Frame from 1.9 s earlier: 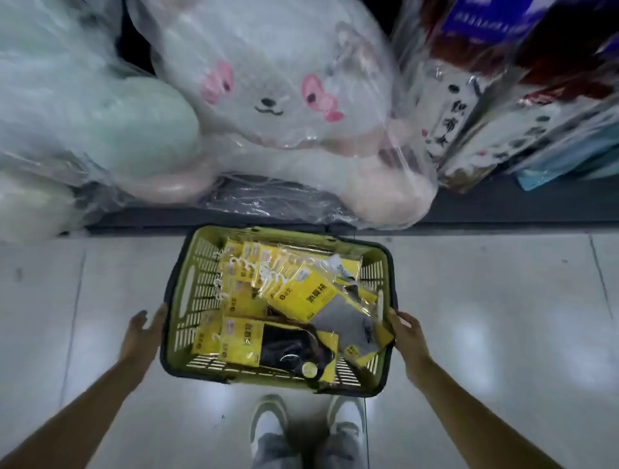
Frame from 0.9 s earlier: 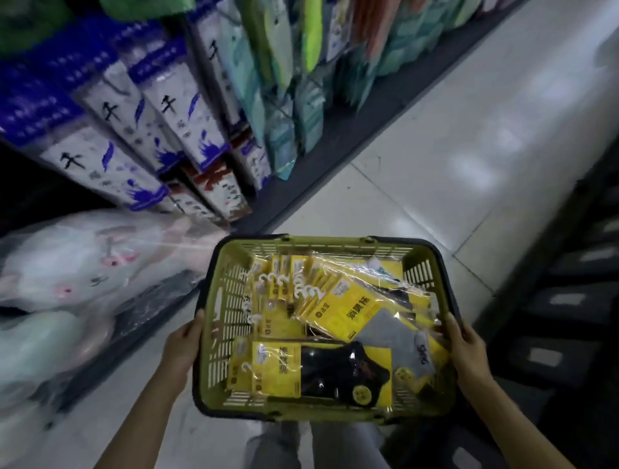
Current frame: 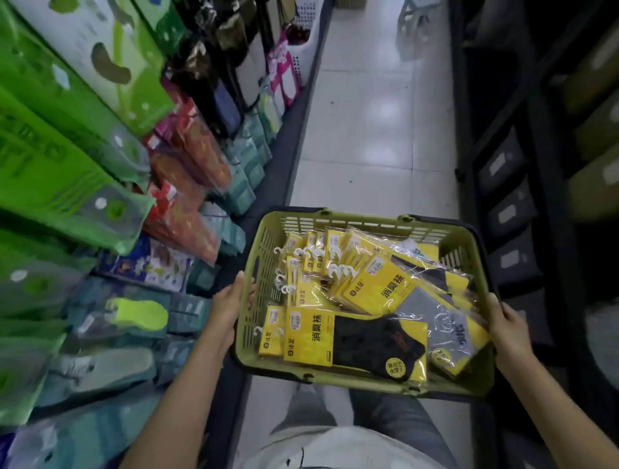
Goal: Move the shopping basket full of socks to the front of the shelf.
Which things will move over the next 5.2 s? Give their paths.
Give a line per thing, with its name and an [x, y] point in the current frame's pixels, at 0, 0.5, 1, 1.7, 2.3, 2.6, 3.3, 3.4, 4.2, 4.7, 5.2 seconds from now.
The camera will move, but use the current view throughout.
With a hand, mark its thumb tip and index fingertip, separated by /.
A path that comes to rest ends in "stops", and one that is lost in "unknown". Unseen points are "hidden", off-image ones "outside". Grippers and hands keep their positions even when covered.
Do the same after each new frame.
green shopping basket: [366, 303] [392, 122] [402, 2] outside outside outside outside outside outside outside outside
left hand: [244, 272]/[256, 282] [298, 95]/[305, 114] outside outside outside outside outside outside [367, 1]/[369, 6] [357, 17]/[359, 20] outside/[356, 2]
right hand: [488, 295]/[474, 301] [492, 98]/[481, 110] outside outside outside outside outside outside outside outside outside

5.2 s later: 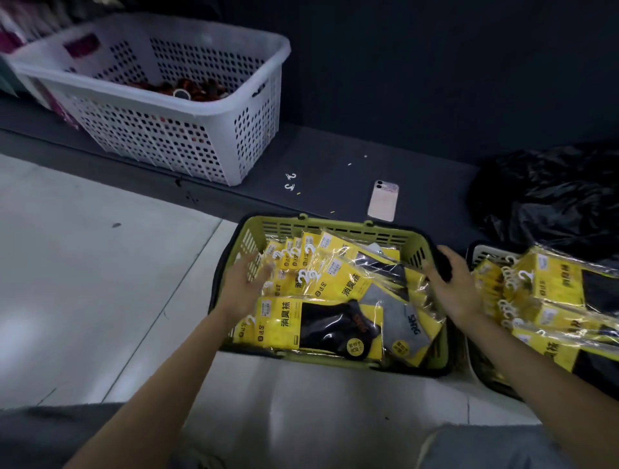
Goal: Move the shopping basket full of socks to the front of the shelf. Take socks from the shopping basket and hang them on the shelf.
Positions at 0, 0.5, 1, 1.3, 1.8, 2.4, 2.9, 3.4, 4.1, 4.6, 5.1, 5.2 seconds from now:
yellow pack of gray socks: [377, 307] [381, 311] [375, 295] [375, 259] [407, 74] outside outside outside outside outside outside hidden
left hand: [270, 261]/[259, 251] [325, 289]/[308, 294] [325, 277]/[300, 267] [342, 232]/[295, 224] outside outside outside outside outside outside outside outside
right hand: [424, 259]/[437, 246] [346, 284]/[352, 269] [345, 277]/[353, 271] [371, 218]/[365, 208] outside outside outside outside outside outside outside outside

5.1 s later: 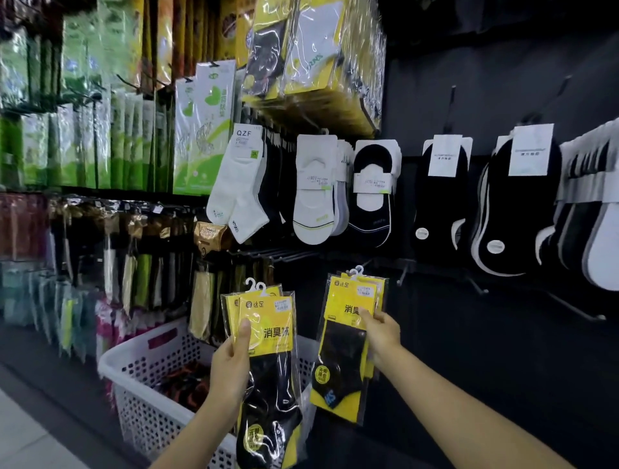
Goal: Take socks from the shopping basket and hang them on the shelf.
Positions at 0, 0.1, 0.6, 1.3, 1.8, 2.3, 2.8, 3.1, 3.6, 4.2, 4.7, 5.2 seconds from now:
yellow pack of black socks with blue logo: [345, 348] [351, 339] [367, 292] [367, 292] [367, 292] [367, 292] hidden hidden hidden hidden hidden hidden
yellow pack of black socks with white lettering: [271, 382] [272, 387] [308, 407] [310, 421] [304, 420] [327, 387] [350, 343] [355, 331] [362, 279] hidden hidden hidden
yellow pack of black socks with small emblem: [232, 319] [236, 324] [275, 338] [284, 330] [281, 328] [291, 338] [265, 355] [292, 362] [354, 375] [351, 343] [347, 328] [347, 328]
left hand: [248, 318]/[250, 339] [253, 323]/[250, 344] [289, 330]/[294, 352] [321, 341]/[312, 340] [309, 332]/[306, 332] [285, 311]/[289, 328] [249, 306]/[248, 327] [276, 312]/[279, 317] [337, 316]/[338, 321] [337, 322]/[325, 308] outside/[347, 459] outside
right hand: [359, 309]/[362, 313] [363, 313]/[367, 322] [337, 340]/[337, 338] [346, 303]/[346, 311] [344, 302]/[343, 310] [356, 329]/[350, 325] [362, 299]/[367, 301] [376, 327]/[382, 334] [372, 325]/[369, 318] [363, 317]/[364, 322] outside outside

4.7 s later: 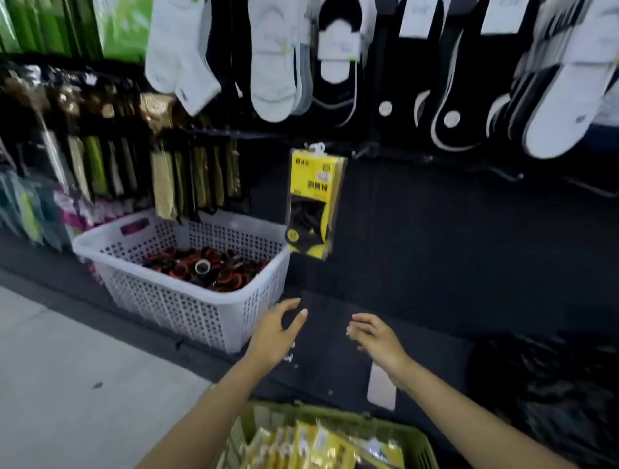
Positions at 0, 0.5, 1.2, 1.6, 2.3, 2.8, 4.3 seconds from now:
yellow pack of black socks with gold lettering: hidden outside outside outside [254, 430] [236, 255] [304, 239]
yellow pack of black socks with orange lettering: hidden hidden outside outside [209, 381] [188, 228] [234, 228]
yellow pack of plain black socks: hidden hidden outside outside outside [341, 258] [312, 156]
left hand: [304, 310]/[301, 299] outside outside/[270, 468] outside [232, 392]/[229, 385] [212, 225]/[202, 225] [216, 196]/[207, 223]
right hand: [348, 328]/[350, 320] outside outside outside/[350, 461] [361, 458]/[359, 451] [360, 246]/[359, 239] [329, 209]/[320, 212]

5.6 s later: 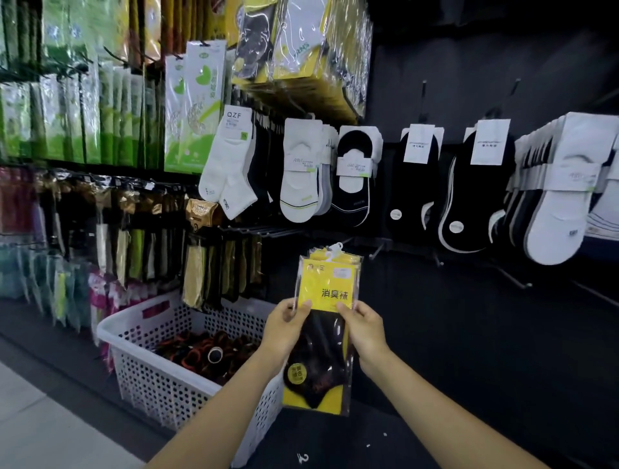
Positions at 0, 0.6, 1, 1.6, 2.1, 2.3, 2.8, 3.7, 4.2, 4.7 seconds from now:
yellow pack of black socks with orange lettering: [322, 336] [323, 321] [326, 307] [326, 307] [326, 307] [326, 307] [326, 307] [326, 307] [326, 307] hidden
yellow pack of white socks: hidden hidden hidden outside outside outside outside outside [306, 346] [323, 314]
yellow pack of black socks with green lettering: hidden hidden hidden hidden hidden hidden outside outside [257, 357] [256, 324]
yellow pack of white socks: hidden hidden hidden hidden hidden hidden hidden hidden [234, 288] [227, 267]
left hand: [310, 299]/[310, 302] [306, 293]/[299, 286] [307, 375]/[298, 365] outside outside outside outside [315, 429]/[317, 413] [254, 307]/[259, 316] [246, 284]/[238, 303]
right hand: [338, 304]/[333, 305] [336, 290]/[334, 299] [353, 386]/[354, 385] outside outside outside outside [346, 428]/[346, 415] [329, 305]/[323, 299] [334, 283]/[331, 282]

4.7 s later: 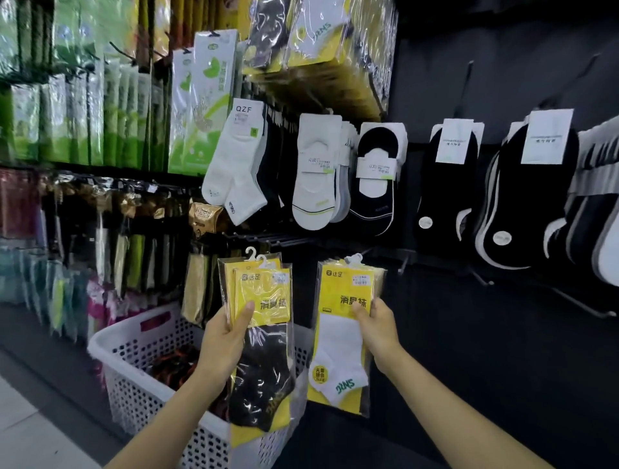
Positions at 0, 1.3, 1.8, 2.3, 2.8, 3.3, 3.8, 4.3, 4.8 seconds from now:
yellow pack of white socks: [341, 338] [368, 293] [368, 293] hidden hidden hidden hidden hidden hidden
yellow pack of black socks with green lettering: [262, 353] [309, 399] [353, 347] [354, 312] [362, 294] [362, 294] hidden hidden hidden
yellow pack of white socks: [230, 280] [276, 315] [265, 351] [279, 358] [326, 374] [349, 345] [344, 320] stops
left hand: [252, 301]/[241, 325] [304, 326]/[299, 330] [255, 301]/[254, 330] [271, 315]/[278, 319] [321, 329]/[326, 335] [323, 321]/[335, 317] [319, 403]/[314, 391] outside outside
right hand: [355, 301]/[351, 299] [339, 332]/[337, 340] [370, 293]/[372, 296] [381, 311]/[382, 318] [347, 341]/[343, 343] [367, 310]/[367, 315] [383, 396]/[382, 394] outside outside

